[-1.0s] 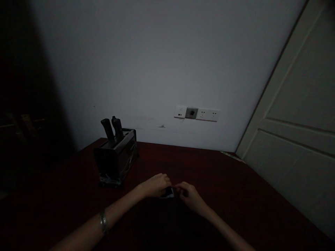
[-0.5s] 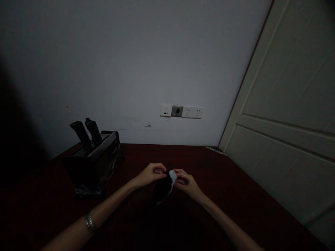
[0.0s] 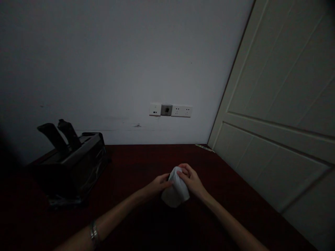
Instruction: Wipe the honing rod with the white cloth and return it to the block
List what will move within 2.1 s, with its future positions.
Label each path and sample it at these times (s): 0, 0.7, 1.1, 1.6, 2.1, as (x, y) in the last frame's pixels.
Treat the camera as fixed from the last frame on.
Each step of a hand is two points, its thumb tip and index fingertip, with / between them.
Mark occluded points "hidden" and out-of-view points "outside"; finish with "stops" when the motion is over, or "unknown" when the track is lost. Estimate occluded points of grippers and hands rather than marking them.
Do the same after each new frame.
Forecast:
black and white cloth: (175, 189) (221, 206) (249, 238) (236, 229) (236, 229)
left hand: (173, 183)/(176, 177) (205, 226)/(211, 224) outside outside/(235, 246) (56, 148)/(57, 134)
right hand: (177, 172)/(178, 169) (238, 206)/(237, 213) (275, 247)/(264, 241) (239, 220)/(229, 205) (122, 156)/(125, 144)

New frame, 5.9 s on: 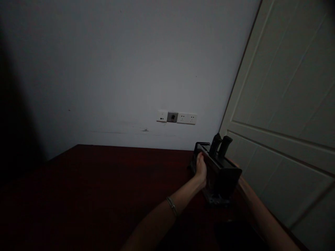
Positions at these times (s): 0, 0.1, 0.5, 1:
left hand: (202, 155)/(203, 153) (197, 156)/(200, 155) (155, 166)/(157, 162) (140, 204)/(139, 190)

